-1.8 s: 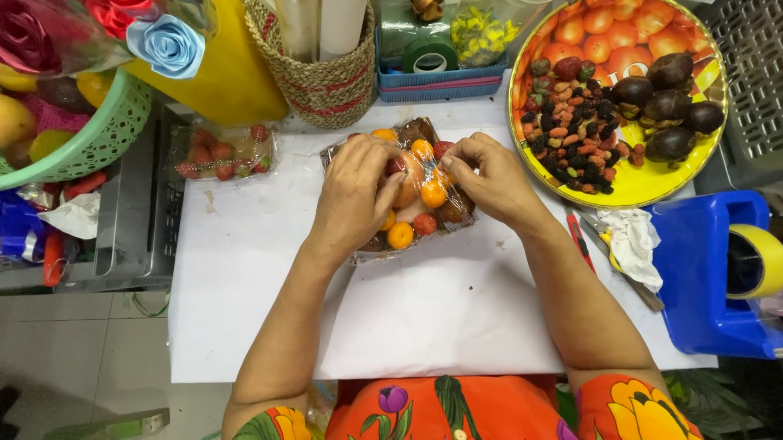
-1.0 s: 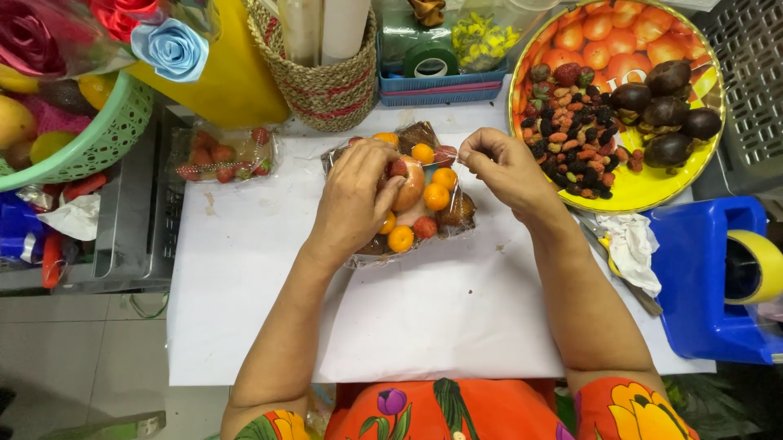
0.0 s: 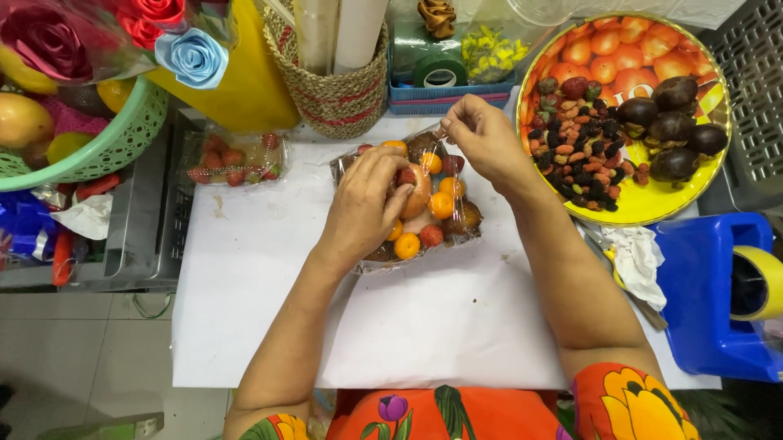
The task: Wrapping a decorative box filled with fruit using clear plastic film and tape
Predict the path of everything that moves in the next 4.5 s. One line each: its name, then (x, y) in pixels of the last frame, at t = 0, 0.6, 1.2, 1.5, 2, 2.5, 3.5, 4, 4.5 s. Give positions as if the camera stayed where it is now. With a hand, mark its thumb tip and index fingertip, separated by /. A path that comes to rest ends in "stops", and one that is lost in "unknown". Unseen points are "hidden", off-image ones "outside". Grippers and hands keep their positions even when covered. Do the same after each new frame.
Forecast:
small orange: (431, 163) (431, 163) (453, 157) (474, 163) (518, 156) (501, 154) (467, 151) (460, 155) hidden
strawberry with green top: (453, 164) (453, 164) (486, 142) (500, 133) (490, 117) stops
left hand: (410, 186)/(408, 167) (411, 186)/(408, 167) (411, 185)/(408, 166) (411, 186)/(408, 166) (412, 186)/(408, 166) (411, 187)/(409, 164) (399, 178)/(405, 154) (389, 169)/(406, 148) (397, 180)/(406, 166)
right hand: (445, 121)/(447, 127) (466, 135)/(467, 130) (471, 174)/(476, 153) (488, 174)/(493, 154) (526, 149)/(525, 140) (510, 150)/(507, 139) (472, 154)/(466, 134) (469, 158)/(464, 135) (506, 109)/(498, 101)

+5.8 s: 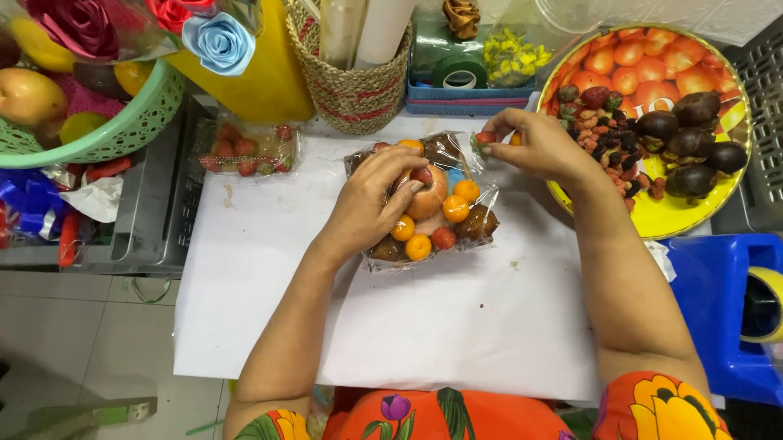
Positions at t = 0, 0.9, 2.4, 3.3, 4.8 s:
small orange: (516, 139) (499, 158) (502, 174) (468, 172) (467, 166)
strawberry with green top: (485, 139) (464, 165) stops
left hand: (417, 183)/(428, 165) (418, 185)/(428, 164) (419, 183)/(430, 163) (419, 182)/(430, 163) (466, 154)/(470, 156)
right hand: (490, 150)/(488, 133) (472, 170)/(465, 151) (499, 190)/(492, 161) (468, 177)/(469, 164) (470, 177)/(484, 151)

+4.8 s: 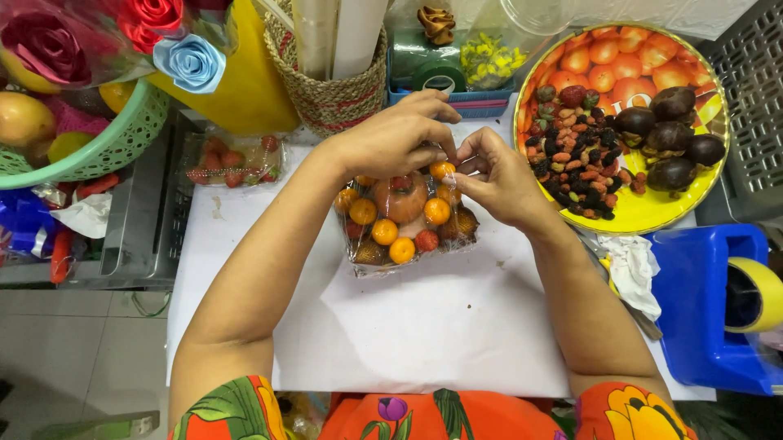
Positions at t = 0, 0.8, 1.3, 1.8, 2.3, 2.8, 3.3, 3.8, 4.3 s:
left hand: (443, 158)/(447, 160) (451, 156)/(449, 154) (455, 154)/(455, 153) (458, 156)/(462, 156) (442, 180)/(435, 168) (437, 188)/(435, 168) (443, 185)/(441, 163) (449, 244)/(449, 219) (458, 245)/(458, 223)
right hand: (449, 181)/(462, 155) (438, 183)/(451, 169) (448, 175)/(449, 165) (456, 180)/(458, 185) (460, 201)/(456, 175) (476, 206)/(477, 182) (471, 252)/(482, 241) (487, 247)/(490, 248) (504, 228)/(503, 231)

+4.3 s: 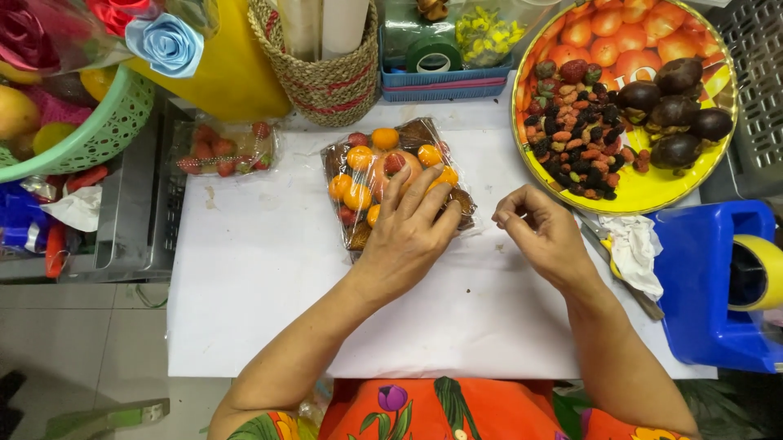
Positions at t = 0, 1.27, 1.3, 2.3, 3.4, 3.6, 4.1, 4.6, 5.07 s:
left hand: (455, 230)/(454, 208) (427, 182)/(421, 149) (426, 180)/(420, 147) (430, 176)/(424, 154) (428, 181)/(430, 151) (428, 180)/(430, 150) (427, 181)/(433, 145) (433, 175)/(437, 144) (465, 160)/(453, 156)
right hand: (501, 213)/(500, 215) (462, 163)/(464, 165) (463, 160)/(465, 162) (455, 145)/(457, 151) (465, 102)/(460, 114) (461, 129)/(458, 144) (468, 151)/(466, 155) (452, 162)/(452, 167) (453, 165)/(451, 167)

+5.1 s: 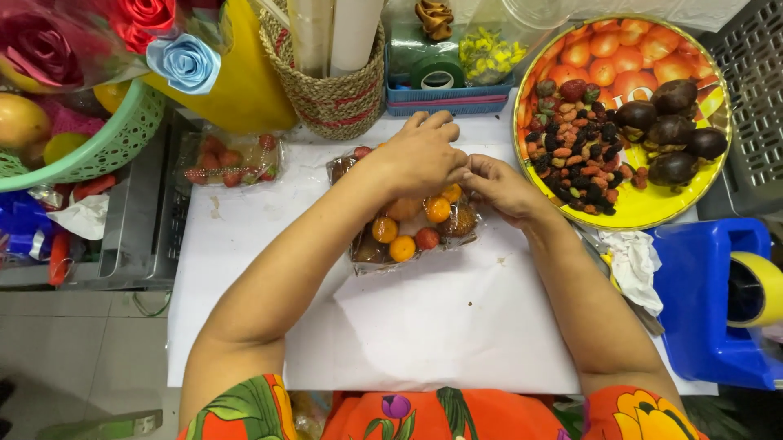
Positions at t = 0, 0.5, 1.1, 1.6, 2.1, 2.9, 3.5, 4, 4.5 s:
strip of clear tape: hidden hidden hidden hidden hidden hidden (777, 331) outside (774, 351)
left hand: (468, 174)/(456, 169) (485, 157)/(457, 173) (471, 164)/(458, 173) stops
right hand: (456, 178)/(455, 180) (449, 182)/(447, 180) (446, 178)/(451, 171) (557, 199)/(553, 191) outside (767, 312)/(752, 333) (775, 349)/(780, 344) outside outside

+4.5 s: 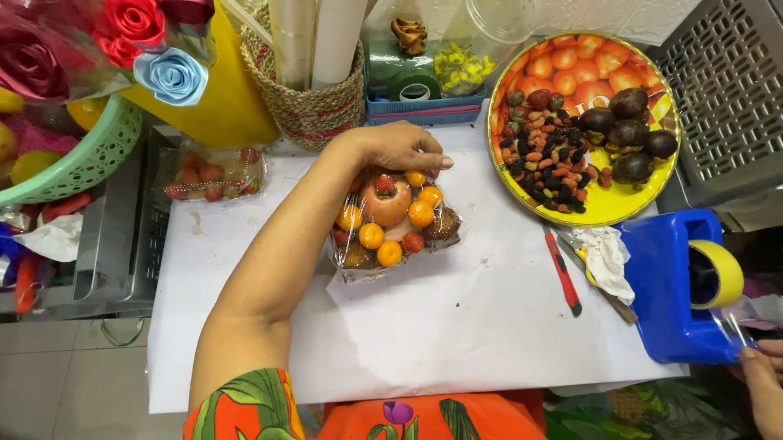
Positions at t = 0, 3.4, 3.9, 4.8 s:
strip of clear tape: (734, 330) (719, 292) (470, 172) (441, 172)
right hand: (749, 348)/(758, 343) (728, 295)/(744, 282) (468, 185)/(468, 186) (438, 184)/(445, 165)

